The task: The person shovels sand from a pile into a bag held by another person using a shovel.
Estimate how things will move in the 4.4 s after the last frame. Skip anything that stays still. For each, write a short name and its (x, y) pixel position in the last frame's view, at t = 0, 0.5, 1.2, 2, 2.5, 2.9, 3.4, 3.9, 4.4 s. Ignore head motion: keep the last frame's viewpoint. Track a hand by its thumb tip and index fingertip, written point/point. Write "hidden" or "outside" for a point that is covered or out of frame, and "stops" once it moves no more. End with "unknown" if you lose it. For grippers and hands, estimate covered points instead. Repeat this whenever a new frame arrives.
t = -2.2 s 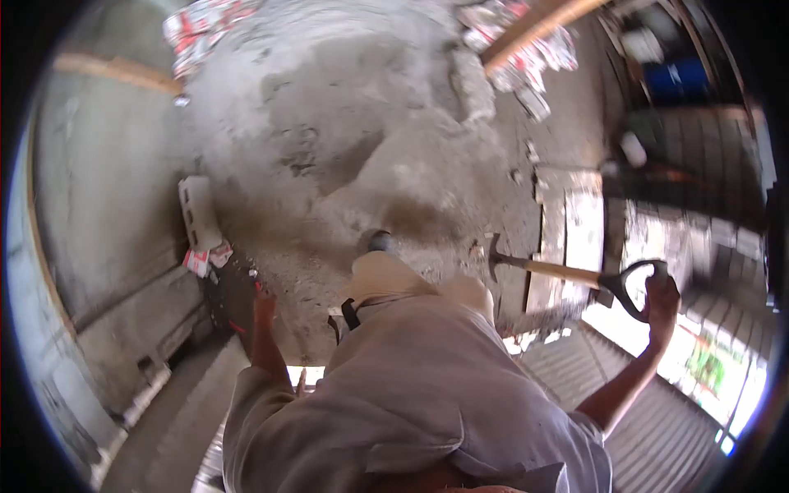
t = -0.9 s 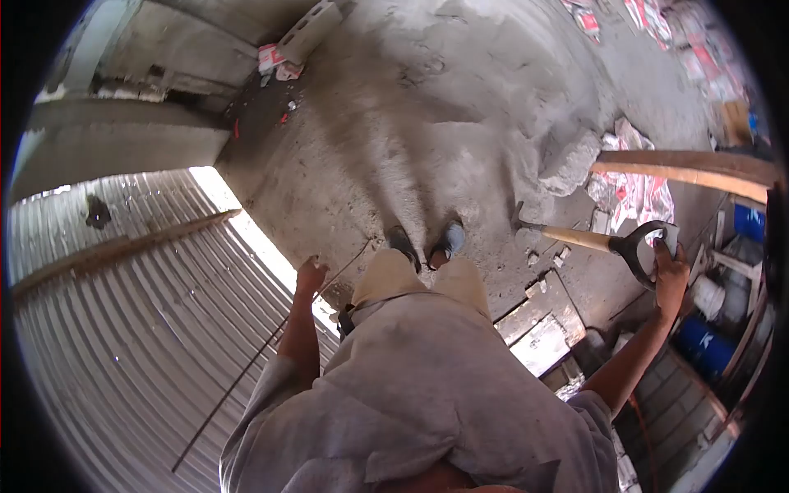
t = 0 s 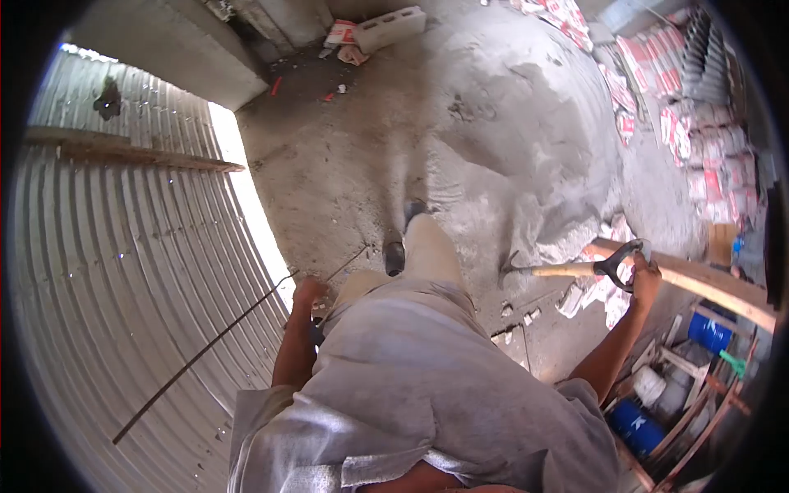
wooden-shafted shovel with black D-handle: (563, 270) (567, 248) (483, 49) outside outside outside outside outside outside
left hand: (325, 284)/(318, 287) (320, 285)/(315, 290) (285, 197)/(282, 196) (259, 117)/(262, 113) outside unknown
right hand: (638, 249)/(637, 262) (636, 230)/(636, 235) (588, 36)/(592, 45) outside outside outside outside outside outside

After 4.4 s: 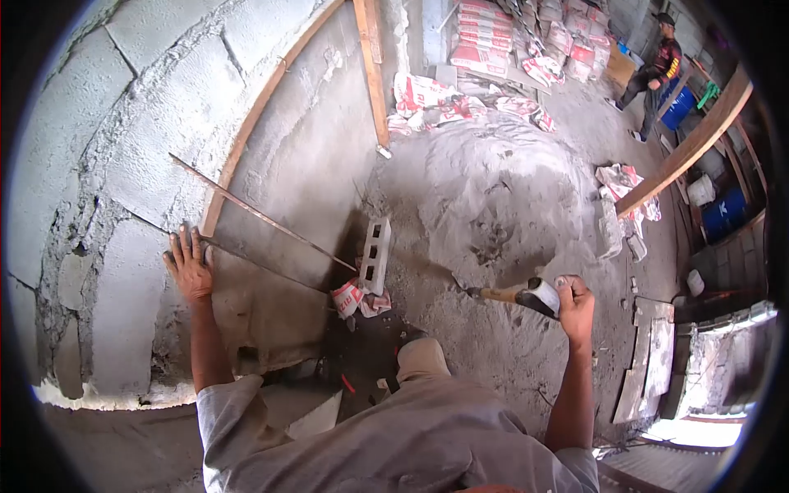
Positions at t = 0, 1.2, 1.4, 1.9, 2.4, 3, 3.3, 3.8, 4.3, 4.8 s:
wooden-shafted shovel with black D-handle: (499, 295) (502, 286) (506, 285) (509, 286) (509, 286) (510, 282) (507, 280) (507, 274) stops
right hand: (562, 279)/(560, 283) (576, 263)/(570, 267) (581, 262)/(575, 267) (578, 262)/(574, 266) (577, 260)/(573, 263) (577, 255)/(574, 259) (575, 251)/(571, 257) (577, 244)/(571, 249) (576, 247)/(571, 251) (572, 243)/(567, 246)

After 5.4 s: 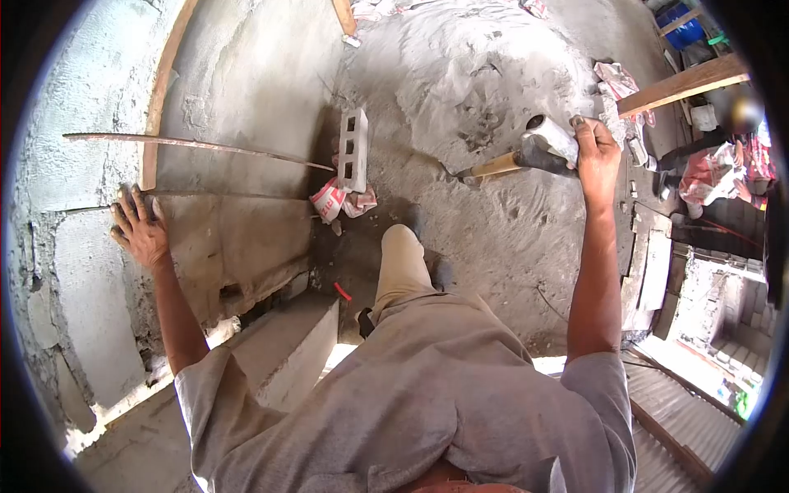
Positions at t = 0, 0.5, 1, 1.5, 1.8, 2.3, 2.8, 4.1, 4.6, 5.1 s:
wooden-shafted shovel with black D-handle: (494, 165) (485, 152) (512, 172) (520, 189) (518, 189) (510, 184) (509, 181) (448, 137) (426, 205) (444, 204)
left hand: (152, 198)/(135, 181) (154, 196)/(135, 181) (152, 196)/(134, 181) (152, 198)/(135, 182) (152, 197)/(135, 181) (152, 198)/(135, 182) (152, 198)/(135, 181) (392, 141)/(394, 156) (371, 250)/(362, 246) (383, 240)/(374, 239)
right hand: (580, 119)/(572, 125) (548, 91)/(542, 95) (586, 131)/(579, 137) (590, 161)/(585, 163) (595, 166)/(588, 168) (592, 154)/(585, 157) (587, 150)/(580, 152) (448, 173)/(447, 182) (408, 204)/(408, 208) (437, 200)/(437, 204)

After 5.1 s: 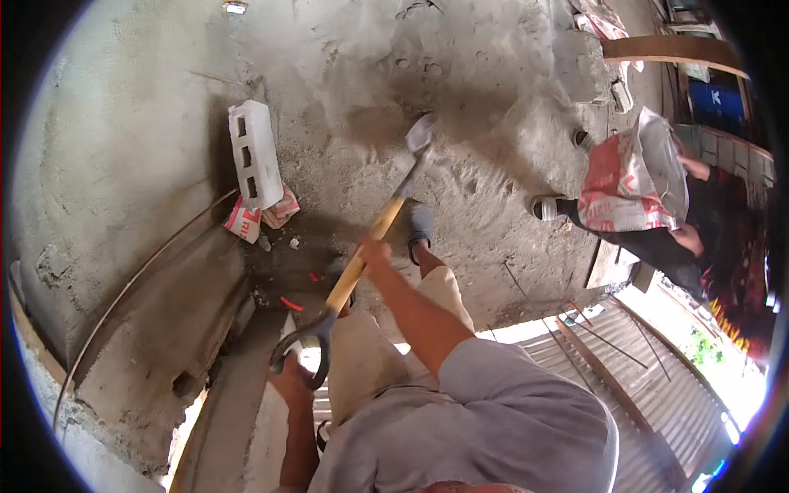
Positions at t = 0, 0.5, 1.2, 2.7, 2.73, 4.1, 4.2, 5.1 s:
wooden-shafted shovel with black D-handle: (365, 254) (397, 214) (413, 267) (297, 251) (298, 234) (443, 167) (475, 156) (284, 205)
left hand: (291, 349)/(281, 345) (324, 291)/(314, 288) (289, 352)/(283, 345) (249, 387)/(251, 389) (250, 377)/(254, 379) (246, 253)/(226, 234) (271, 247)/(248, 214) (177, 370)/(161, 360)
right hand: (358, 235)/(359, 239) (397, 186)/(399, 191) (420, 232)/(422, 234) (291, 217)/(291, 224) (295, 199)/(295, 207) (475, 126)/(470, 133) (508, 119)/(497, 125) (319, 144)/(316, 154)

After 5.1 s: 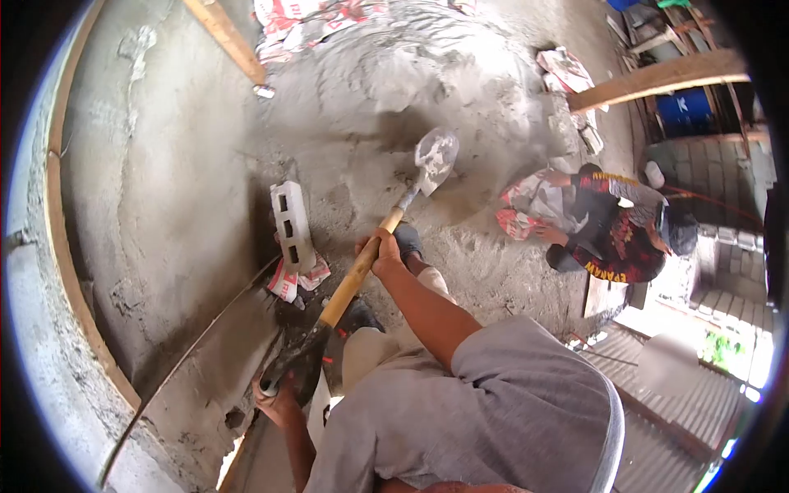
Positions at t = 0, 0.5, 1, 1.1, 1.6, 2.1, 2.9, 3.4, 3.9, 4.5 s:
wooden-shafted shovel with black D-handle: (362, 264) (319, 304) (361, 215) (364, 225) (405, 257) (449, 262) (474, 239) (340, 320) (337, 236) (376, 267)
left hand: (287, 371)/(272, 365) (295, 416)/(291, 418) (323, 310)/(318, 311) (321, 324)/(316, 326) (321, 342)/(317, 338) (350, 315)/(342, 309) (394, 312)/(393, 293) (294, 415)/(294, 415) (302, 320)/(305, 324) (312, 357)/(312, 358)
right hand: (373, 225)/(370, 232) (312, 271)/(314, 271) (358, 188)/(361, 189) (361, 198)/(364, 199) (413, 226)/(413, 230) (463, 232)/(462, 236) (499, 207)/(490, 213) (353, 266)/(354, 270) (342, 198)/(343, 201) (387, 223)/(389, 225)

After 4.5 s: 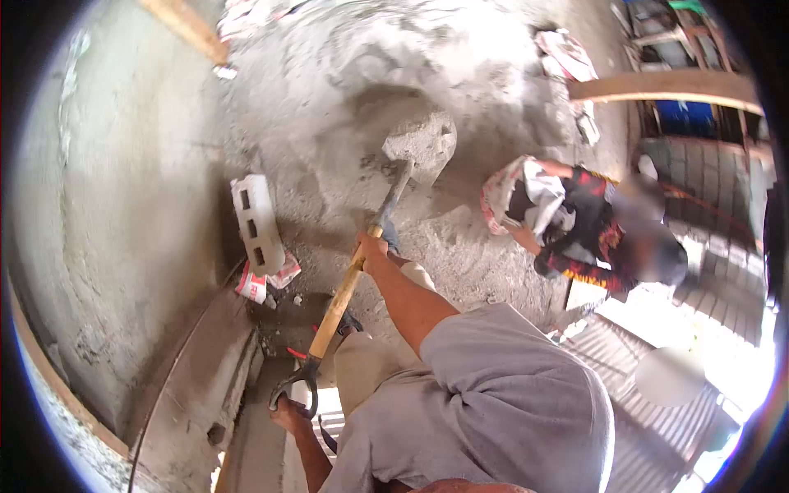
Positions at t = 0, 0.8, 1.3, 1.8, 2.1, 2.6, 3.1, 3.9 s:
wooden-shafted shovel with black D-handle: (345, 288) (471, 282) (320, 333) (304, 285) (312, 289) (360, 302) (451, 274) (327, 331)
left hand: (282, 390)/(282, 390) (390, 389)/(385, 380) (279, 425)/(277, 422) (282, 379)/(282, 381) (289, 385)/(290, 386) (290, 395)/(288, 392) (357, 359)/(350, 350) (285, 435)/(283, 435)
right hand: (357, 232)/(360, 235) (506, 223)/(500, 228) (331, 280)/(331, 284) (300, 252)/(300, 255) (310, 249)/(312, 250) (375, 254)/(376, 259) (491, 219)/(485, 222) (335, 272)/(339, 275)

